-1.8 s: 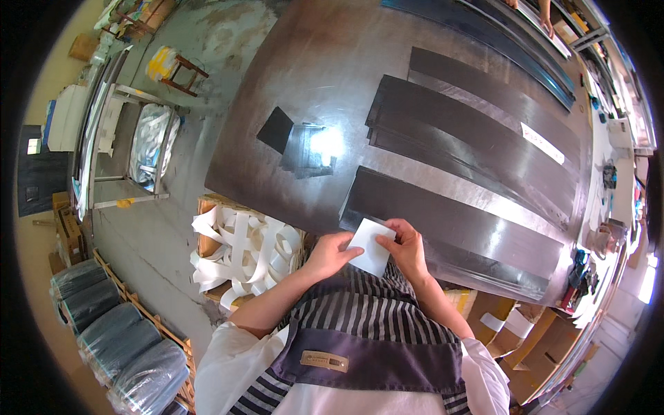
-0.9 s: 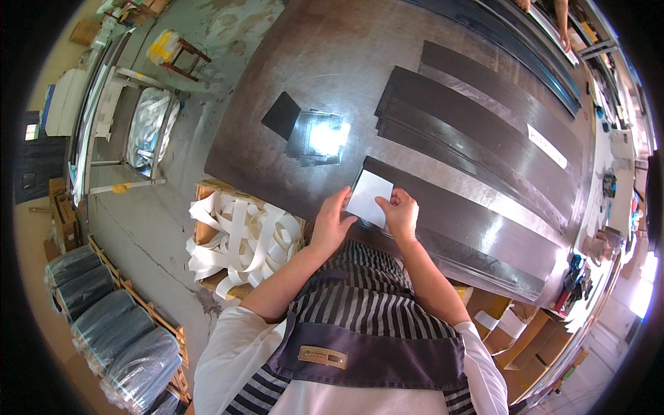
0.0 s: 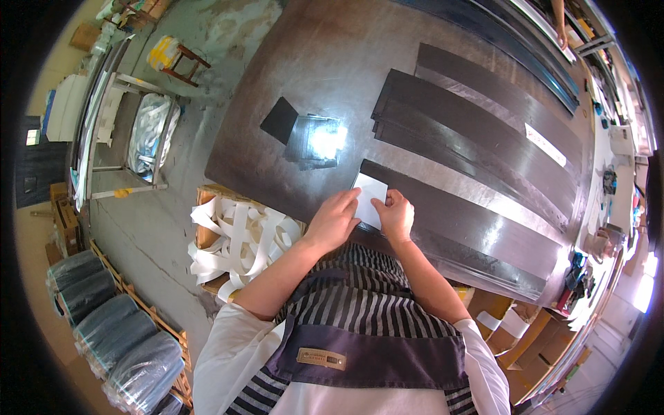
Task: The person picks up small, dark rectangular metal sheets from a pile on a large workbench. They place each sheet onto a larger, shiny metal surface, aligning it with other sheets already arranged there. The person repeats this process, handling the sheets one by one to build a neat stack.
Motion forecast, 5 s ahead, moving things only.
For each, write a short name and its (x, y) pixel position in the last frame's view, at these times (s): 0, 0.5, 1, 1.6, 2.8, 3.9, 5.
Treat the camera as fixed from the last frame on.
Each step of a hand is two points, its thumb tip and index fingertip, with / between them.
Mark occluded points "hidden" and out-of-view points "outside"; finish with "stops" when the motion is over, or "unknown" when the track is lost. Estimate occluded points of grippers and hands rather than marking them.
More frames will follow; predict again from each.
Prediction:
long dark glossy sheet: (487, 146) (487, 146) (489, 145) (487, 151) (500, 150) (480, 226) (472, 238)
left hand: (355, 216)/(360, 202) (369, 215)/(373, 198) (376, 110)/(382, 94) (384, 86)/(391, 77) (422, 94)/(423, 86) (348, 199)/(349, 182) (341, 197)/(337, 174)
right hand: (374, 201)/(383, 200) (386, 220)/(382, 210) (454, 180)/(456, 158) (450, 183)/(451, 159) (477, 177)/(493, 170) (524, 256)/(531, 256) (495, 274)/(503, 277)

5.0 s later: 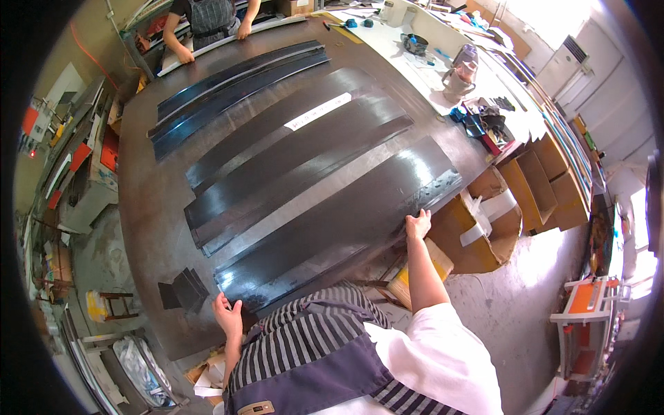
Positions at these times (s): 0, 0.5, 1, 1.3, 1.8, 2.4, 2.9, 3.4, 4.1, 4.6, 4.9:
small white-backed dark square sheet: (190, 288) (190, 288) (190, 288) (190, 288) (190, 288) (191, 292) (255, 298) (246, 290) (244, 291) stops
long dark glossy sheet: (348, 227) (327, 234) (314, 239) stops
left hand: (240, 303)/(223, 293) (247, 301)/(228, 291) (265, 317)/(231, 305) (264, 313)/(235, 302) (204, 303)/(190, 303) (199, 303)/(181, 303) (258, 318)/(231, 307) (251, 313)/(222, 303) (254, 312)/(227, 299) (250, 309)/(240, 299) (252, 300)/(246, 295)
right hand: (411, 217)/(423, 209) (391, 227)/(395, 209) (248, 264)/(239, 251) (243, 272)/(235, 262) (246, 274)/(237, 261) (254, 292)/(242, 281) (257, 299)/(258, 298) (250, 287)/(251, 274) (253, 287)/(254, 275) (252, 287)/(254, 273) (251, 287)/(248, 271)

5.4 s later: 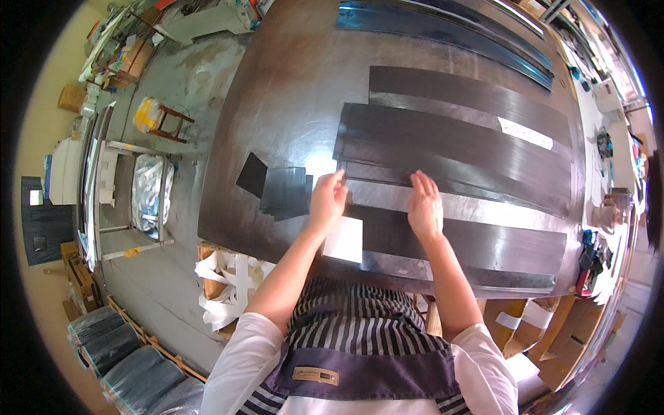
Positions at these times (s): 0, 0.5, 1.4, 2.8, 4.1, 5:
long dark glossy sheet: (461, 153) (461, 153) (464, 158) (462, 155) (488, 171) (450, 247)
left hand: (343, 191)/(342, 174) (340, 170)/(336, 161) (345, 131)/(346, 127) (343, 121)/(352, 128) (373, 152)/(372, 106) (333, 244)/(324, 227)
right hand: (414, 196)/(414, 180) (424, 196)/(422, 173) (421, 196)/(420, 174) (399, 169)/(407, 165) (549, 218)/(551, 216) (501, 277)/(510, 282)

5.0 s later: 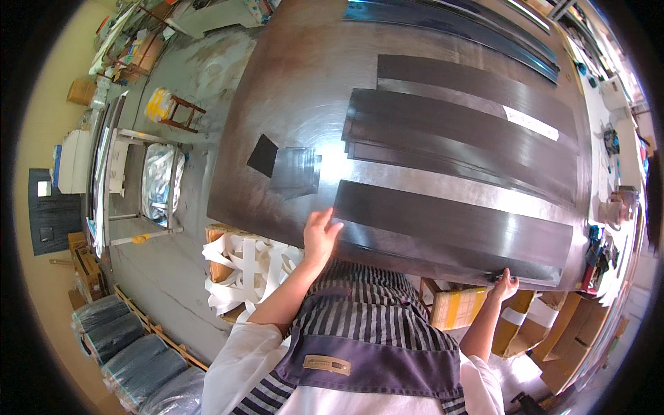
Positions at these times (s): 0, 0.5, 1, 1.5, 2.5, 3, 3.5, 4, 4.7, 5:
small white-backed dark square sheet: (295, 170) (295, 170) (290, 163) (365, 230) (350, 219) (352, 216) (348, 223) (348, 223) (348, 223) hidden
long dark glossy sheet: (469, 142) (469, 142) (469, 142) (469, 142) (469, 142) (469, 142) (469, 142) (472, 140) (524, 207) (455, 234)
left hand: (340, 225)/(331, 209) (301, 195)/(290, 179) (289, 173)/(274, 166) (357, 255)/(348, 234) (345, 241)/(334, 217) (348, 235)/(346, 222) (352, 151)/(350, 140) (367, 114)/(367, 104) (334, 208)/(336, 183) (334, 237)/(333, 218)
right hand: (507, 268)/(516, 274) (507, 266)/(518, 266) (423, 244)/(427, 228) (377, 235)/(379, 231) (362, 217)/(368, 198) (358, 223)/(372, 187) (435, 171)/(435, 152) (447, 164)/(445, 158) (534, 245)/(542, 248) (497, 272)/(501, 280)

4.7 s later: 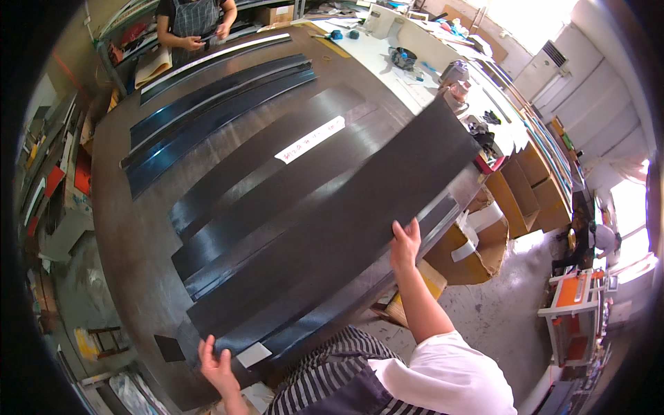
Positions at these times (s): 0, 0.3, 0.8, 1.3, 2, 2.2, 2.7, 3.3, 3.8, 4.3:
small white-backed dark square sheet: (169, 349) (169, 349) (169, 349) (171, 346) (182, 357) (241, 366) (250, 344) (242, 348) (242, 347) (246, 352)
long dark glossy sheet: (337, 226) (327, 284) (334, 277) stops
left hand: (226, 353)/(210, 338) (254, 364)/(239, 354) (260, 358)/(246, 349) (175, 353)/(161, 354) (192, 364)/(185, 362) (245, 372)/(238, 369) (256, 366)/(225, 361) (262, 360)/(233, 353) (261, 362)/(248, 353) (213, 312)/(205, 304)
right hand: (394, 221)/(406, 212) (399, 259)/(409, 259) (402, 249)/(416, 244) (357, 268)/(358, 253) (299, 323)/(292, 316) (268, 341)/(266, 344) (263, 334)/(252, 318) (257, 334)/(246, 319) (257, 338)/(243, 315) (268, 261)/(257, 248)

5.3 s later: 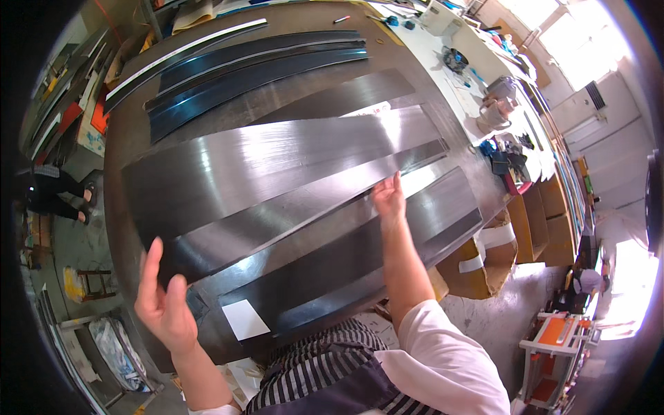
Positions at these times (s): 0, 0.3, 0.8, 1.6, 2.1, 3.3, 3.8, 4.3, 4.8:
small white-backed dark square sheet: (161, 308) (161, 308) (161, 308) (164, 308) (264, 325) (248, 317) stops
long dark glossy sheet: (296, 185) (347, 239) (344, 264) (337, 270) stops
left hand: (172, 275)/(156, 243) (219, 325)/(213, 317) (250, 330)/(241, 321) (166, 315)/(151, 313) (250, 345)/(246, 335) (258, 339)/(243, 327) (258, 327)/(251, 323) (217, 269)/(214, 260) (195, 245)/(193, 245)
right hand: (399, 176)/(388, 174) (425, 231)/(441, 222) (423, 252)/(436, 246) (330, 292)/(323, 273) (273, 321)/(268, 309) (257, 309)/(253, 291) (261, 316)/(248, 282) (290, 229)/(282, 214) (291, 226)/(284, 218)

